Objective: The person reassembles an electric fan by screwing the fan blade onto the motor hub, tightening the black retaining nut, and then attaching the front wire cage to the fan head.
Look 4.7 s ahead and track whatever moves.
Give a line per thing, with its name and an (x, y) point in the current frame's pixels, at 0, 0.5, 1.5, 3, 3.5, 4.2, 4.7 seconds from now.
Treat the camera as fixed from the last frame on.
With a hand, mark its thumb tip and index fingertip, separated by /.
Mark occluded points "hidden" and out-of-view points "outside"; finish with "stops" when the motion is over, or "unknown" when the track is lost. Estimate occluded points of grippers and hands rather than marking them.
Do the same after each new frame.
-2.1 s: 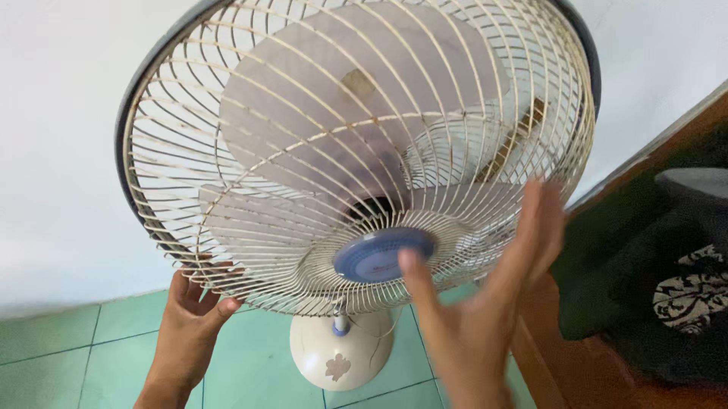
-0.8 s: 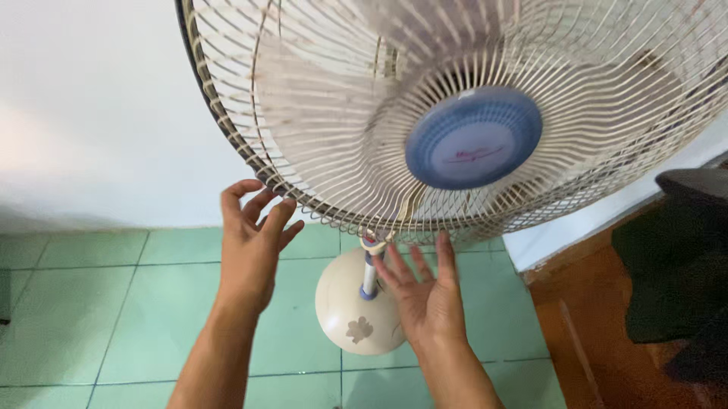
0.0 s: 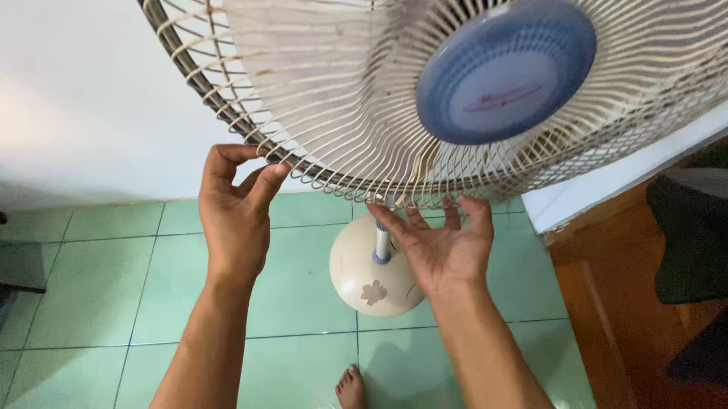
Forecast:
pedestal fan with wire cage and blue center cap: (498, 74) (446, 79) (470, 95) (446, 90) (444, 87) (468, 72) (493, 71)
left hand: (283, 166)/(259, 157) (268, 141)/(256, 128) (372, 221)/(334, 189) (324, 192)/(321, 188) (316, 186)/(313, 185) (301, 190)/(303, 186) (203, 111)/(235, 97)
right hand: (460, 194)/(443, 195) (448, 208)/(426, 207) (546, 201)/(515, 163) (594, 165)/(565, 150) (593, 163)/(562, 150) (573, 179)/(548, 180) (374, 190)/(354, 199)

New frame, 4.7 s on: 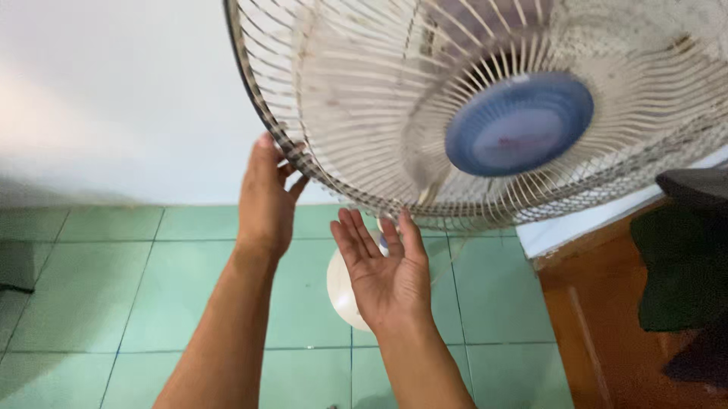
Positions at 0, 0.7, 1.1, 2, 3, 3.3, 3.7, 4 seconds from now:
pedestal fan with wire cage and blue center cap: (512, 119) (508, 127) (492, 136) (477, 125) (542, 86) (534, 71) (601, 41) (663, 5)
left hand: (261, 137)/(284, 124) (259, 110)/(288, 110) (260, 104)/(285, 102) (266, 94)/(292, 94) (309, 15)/outside outside unknown
right hand: (404, 213)/(382, 218) (374, 206)/(357, 206) (359, 208)/(351, 196) (659, 222)/(619, 186) outside outside unknown

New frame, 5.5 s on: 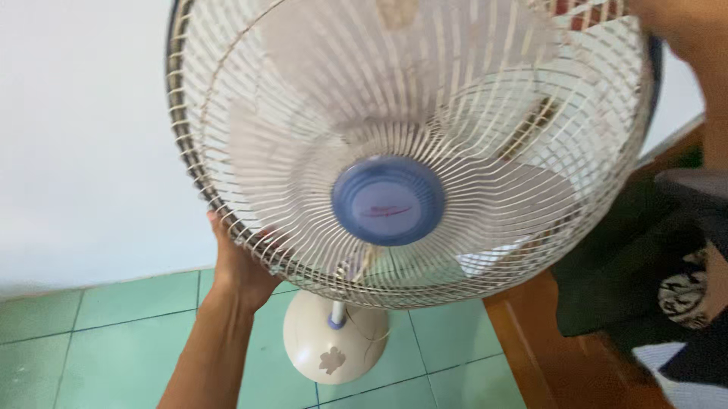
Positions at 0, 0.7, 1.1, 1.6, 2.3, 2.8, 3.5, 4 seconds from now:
pedestal fan with wire cage and blue center cap: (389, 184) (387, 210) (384, 189) (382, 177) (399, 127) (398, 126) (404, 129) (439, 125)
left hand: (207, 210)/(271, 200) (208, 217)/(270, 203) (280, 255)/(244, 229) (273, 252)/(239, 226) (247, 127)/(87, 20) (269, 74)/outside (310, 38)/outside (275, 114)/outside
right hand: outside (656, 183)/(600, 158) (494, 252)/(530, 216) (497, 249)/(538, 217) (567, 132)/(667, 67) (610, 41)/outside (545, 13)/outside (482, 132)/outside

